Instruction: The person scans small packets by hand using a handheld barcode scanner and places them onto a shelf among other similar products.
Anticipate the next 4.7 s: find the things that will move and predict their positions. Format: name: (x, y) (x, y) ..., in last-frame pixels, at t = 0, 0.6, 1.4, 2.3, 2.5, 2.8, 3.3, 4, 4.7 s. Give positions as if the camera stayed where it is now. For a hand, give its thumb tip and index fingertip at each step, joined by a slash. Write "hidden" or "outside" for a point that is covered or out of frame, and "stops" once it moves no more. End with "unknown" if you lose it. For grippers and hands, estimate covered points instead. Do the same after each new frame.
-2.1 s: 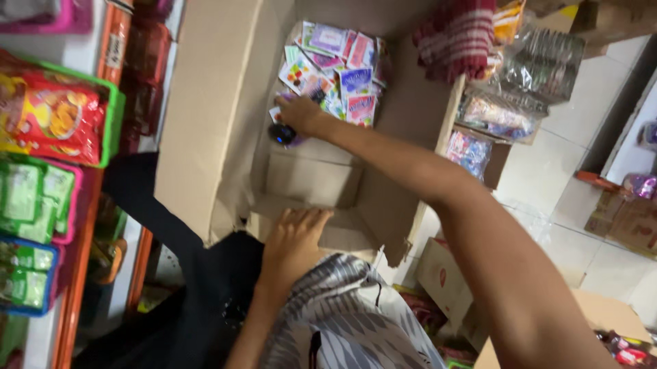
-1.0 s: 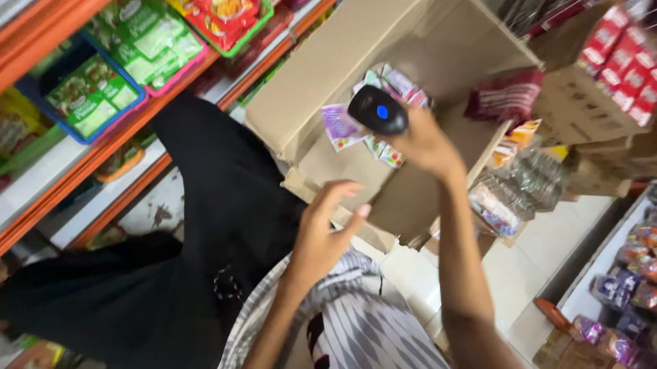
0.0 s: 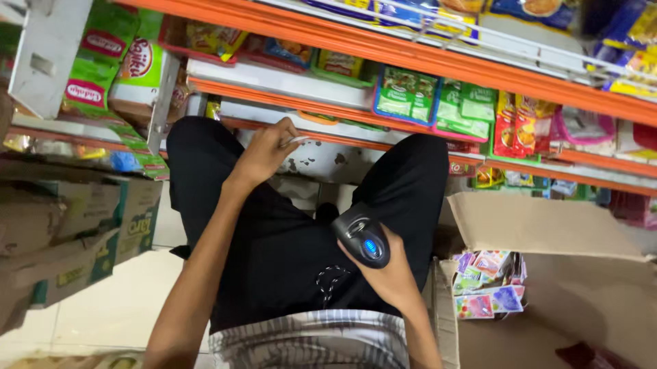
black handheld barcode scanner: (362, 237) (339, 233) (335, 235) (339, 225) (360, 195) (358, 161) (341, 161) (361, 177) outside
purple Nutrijell packet: (296, 138) (303, 150) (297, 149) (302, 151) (246, 110) (300, 145) (306, 159) (321, 176) hidden
left hand: (299, 144)/(293, 138) (288, 128)/(291, 133) (284, 135)/(278, 134) (283, 129)/(297, 128) (274, 119)/(284, 122) (287, 129)/(290, 131) (309, 148)/(305, 145) (316, 191)/(309, 162) unknown
right hand: (342, 243)/(352, 235) (326, 244)/(334, 238) (332, 250)/(335, 242) (329, 235)/(338, 233) (335, 202)/(339, 206) (345, 159)/(340, 156) (325, 165)/(328, 155) (334, 188)/(345, 180) outside

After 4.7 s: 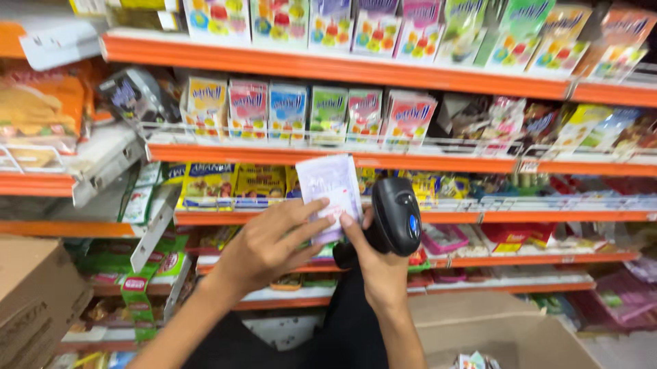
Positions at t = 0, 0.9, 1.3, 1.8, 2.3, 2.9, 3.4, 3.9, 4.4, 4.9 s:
black handheld barcode scanner: (394, 216) (386, 78) (387, 91) (388, 100) (387, 99) (408, 284) outside outside outside (348, 323)
purple Nutrijell packet: (330, 195) outside outside outside outside hidden hidden hidden hidden hidden
purple Nutrijell packet: (436, 366) (436, 366) (436, 366) (436, 366) (436, 366) (436, 366) (436, 366) (457, 361) (479, 368) (314, 328)
left hand: (320, 243)/(327, 218) outside (376, 2)/outside (391, 38)/(394, 17) (384, 35)/(389, 8) (394, 174)/(397, 172) (444, 364)/(453, 357) (446, 355)/(461, 344) (467, 352)/(473, 349) (308, 305)/(308, 303)
right hand: (346, 222)/(364, 227) (378, 92)/(386, 68) (374, 82)/(383, 68) (381, 78)/(389, 64) (376, 86)/(387, 63) (389, 287)/(398, 269) outside outside outside (333, 323)/(341, 319)

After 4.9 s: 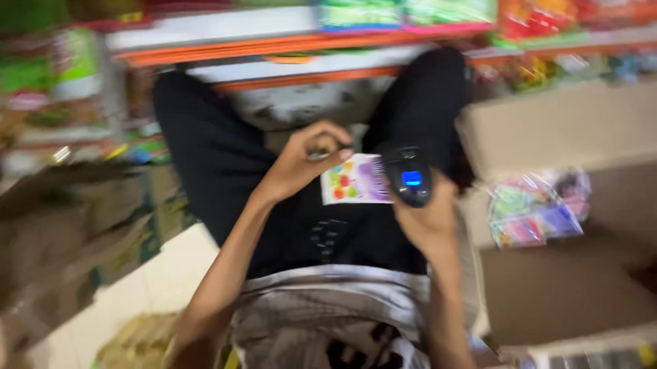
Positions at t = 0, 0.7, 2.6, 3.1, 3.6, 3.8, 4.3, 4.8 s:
black handheld barcode scanner: (409, 176) (329, 88) (318, 136) (315, 156) (312, 177) (343, 152) (315, 132) (314, 146)
purple Nutrijell packet: (355, 179) (293, 107) (315, 101) (346, 123) (375, 145) (317, 139) (267, 126) (223, 88)
left hand: (344, 153)/(344, 147) (275, 109)/(274, 90) (296, 83)/(293, 98) outside outside outside/(511, 364) (268, 104)/(265, 116) (234, 82)/(236, 75)
right hand: (384, 177)/(396, 170) (304, 107)/(311, 87) (319, 138)/(327, 103) unknown

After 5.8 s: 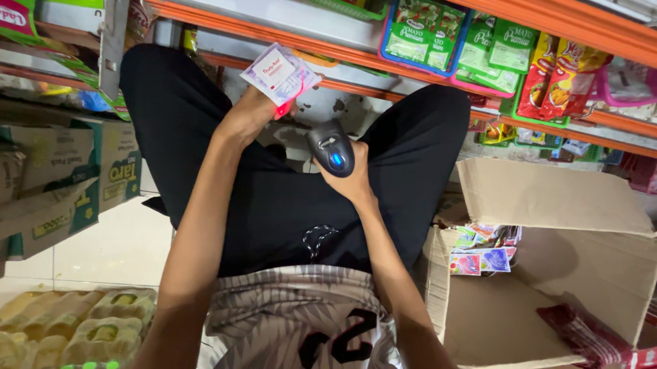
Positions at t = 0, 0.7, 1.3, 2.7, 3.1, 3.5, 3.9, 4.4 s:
black handheld barcode scanner: (332, 148) (337, 134) (385, 129) hidden hidden hidden hidden hidden
purple Nutrijell packet: (279, 75) (279, 81) (247, 75) hidden hidden hidden hidden hidden
left hand: (296, 94)/(294, 95) (289, 102)/(291, 79) (259, 71)/(262, 46) unknown
right hand: (315, 157)/(324, 152) (317, 145)/(324, 146) (370, 120)/(364, 120) unknown

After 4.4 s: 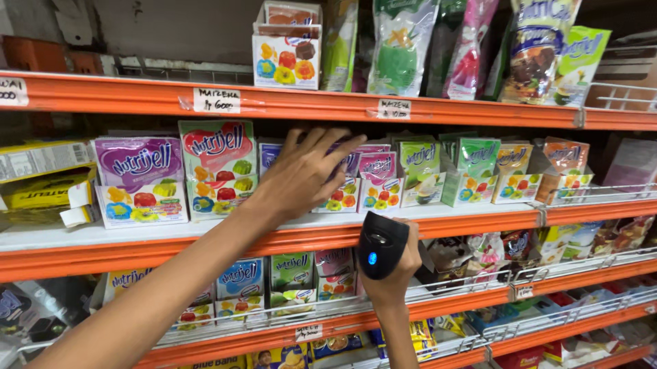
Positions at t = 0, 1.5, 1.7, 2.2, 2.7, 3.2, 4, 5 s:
black handheld barcode scanner: (381, 245) outside outside outside outside outside outside outside
left hand: (343, 175)/(358, 141) outside outside outside outside outside outside outside
right hand: (364, 240)/(374, 227) outside outside outside outside outside outside outside

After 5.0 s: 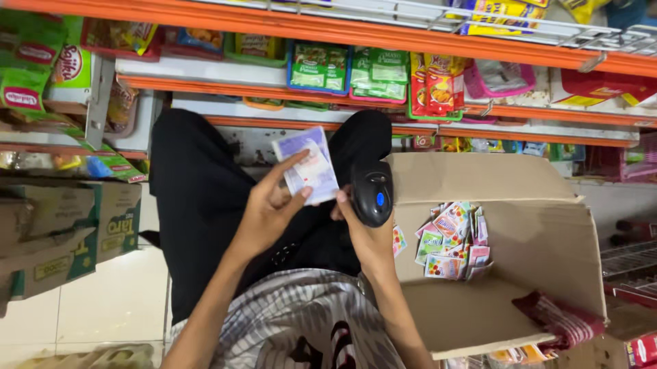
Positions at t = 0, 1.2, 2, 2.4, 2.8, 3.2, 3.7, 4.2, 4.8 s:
black handheld barcode scanner: (372, 193) (307, 198) (329, 170) (319, 181) (301, 203) (308, 239) (312, 244) (327, 205) (324, 164)
blue-violet Nutrijell packet: (307, 166) (251, 186) (176, 159) (252, 149) (246, 179) (155, 174) (159, 186) (261, 200) (240, 149)
left hand: (308, 192)/(293, 148) (235, 203)/(237, 169) (223, 154)/(225, 147) (248, 137)/(248, 131) (233, 169)/(236, 166) (152, 177)/(160, 189) (201, 178)/(207, 169) (244, 183)/(249, 170) (156, 132)/(157, 93)
right hand: (336, 198)/(343, 203) (278, 197)/(282, 201) (302, 169)/(298, 171) (295, 178)/(293, 179) (277, 201)/(275, 203) (280, 231)/(278, 232) (279, 243)/(283, 241) (295, 208)/(308, 185) (268, 171)/(292, 163)

